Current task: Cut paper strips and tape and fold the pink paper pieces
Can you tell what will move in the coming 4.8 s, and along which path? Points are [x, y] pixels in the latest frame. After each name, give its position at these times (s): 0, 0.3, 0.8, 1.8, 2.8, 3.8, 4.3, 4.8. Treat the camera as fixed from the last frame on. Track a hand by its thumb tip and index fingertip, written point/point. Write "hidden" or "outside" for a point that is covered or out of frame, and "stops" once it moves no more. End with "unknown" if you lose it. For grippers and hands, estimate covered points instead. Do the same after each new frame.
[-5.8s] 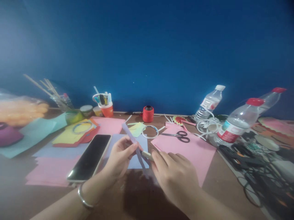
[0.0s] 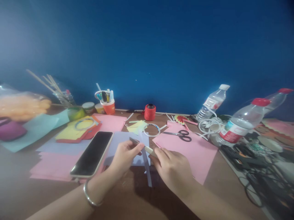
lavender paper strip: [146, 161] [147, 160] [147, 163] [147, 164] [147, 168] [149, 169] [147, 168] [148, 171]
right hand: [154, 154]/[156, 156] [154, 154]/[157, 158] [155, 153]/[155, 152] [154, 153]/[156, 154] [155, 153]/[156, 149] [154, 153]/[156, 153] stops

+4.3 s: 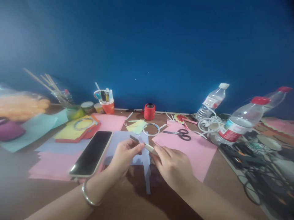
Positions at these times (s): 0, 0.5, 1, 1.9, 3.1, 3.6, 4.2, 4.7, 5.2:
lavender paper strip: [147, 167] [147, 170] [145, 172] [144, 171] [148, 174] [148, 175] [149, 178] [147, 178] [147, 182]

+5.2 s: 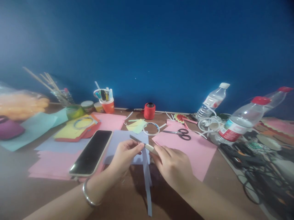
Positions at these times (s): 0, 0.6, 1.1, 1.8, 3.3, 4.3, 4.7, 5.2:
white-handled knife: [149, 147] [150, 147] [160, 137] [159, 148] stops
lavender paper strip: [147, 181] [148, 182] [147, 179] [146, 154] [147, 146] [151, 155] [143, 137] [116, 124]
lavender paper strip: hidden hidden hidden [153, 177] [183, 129] [191, 110] [208, 108] [149, 150]
pink paper sheet: [192, 151] [192, 151] [192, 151] [192, 151] [186, 148] [179, 132] [220, 113] [165, 213]
left hand: [144, 144]/[143, 149] [145, 146]/[143, 150] [143, 144]/[142, 148] [139, 141]/[135, 149] [143, 155]/[147, 155] [138, 155]/[145, 153] [129, 144]/[136, 142] [103, 128]/[111, 123]
right hand: [155, 152]/[155, 150] [154, 151]/[155, 147] [160, 142]/[161, 142] [145, 153]/[145, 163] [187, 132]/[186, 129] [189, 113]/[189, 107] [208, 116]/[203, 101] [150, 168]/[136, 145]

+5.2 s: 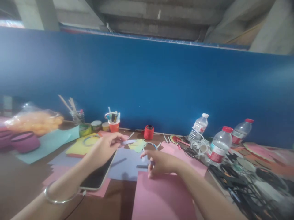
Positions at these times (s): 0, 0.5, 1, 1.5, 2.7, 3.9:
lavender paper strip: [129, 142] [140, 179] [148, 181] [142, 181] [146, 174] [147, 175]
lavender paper strip: [151, 164] [151, 160] [165, 166] [170, 157] stops
pink paper sheet: [163, 197] [130, 200] [138, 201] [153, 206] [143, 191] [146, 195]
left hand: [120, 144]/[125, 141] [124, 174]/[136, 176] [134, 188]/[141, 185] outside/[152, 192] [134, 186]/[142, 179] [137, 193]/[142, 179]
right hand: [152, 179]/[142, 160] [154, 161]/[151, 158] [164, 168]/[161, 166] [157, 182]/[149, 177] [158, 185]/[149, 183] [160, 177]/[156, 177]

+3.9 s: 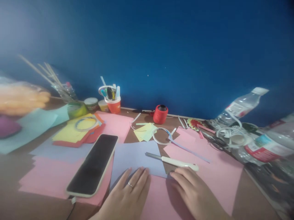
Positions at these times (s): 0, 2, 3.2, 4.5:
thin white tape roll: [162, 136] [156, 133] [150, 154] [161, 179]
left hand: [146, 201]/[150, 179] [154, 139]/[154, 139] [134, 163]/[139, 151] outside/[173, 211]
right hand: [178, 181]/[170, 176] [205, 146]/[199, 144] [168, 176]/[161, 173] [182, 164]/[168, 173]

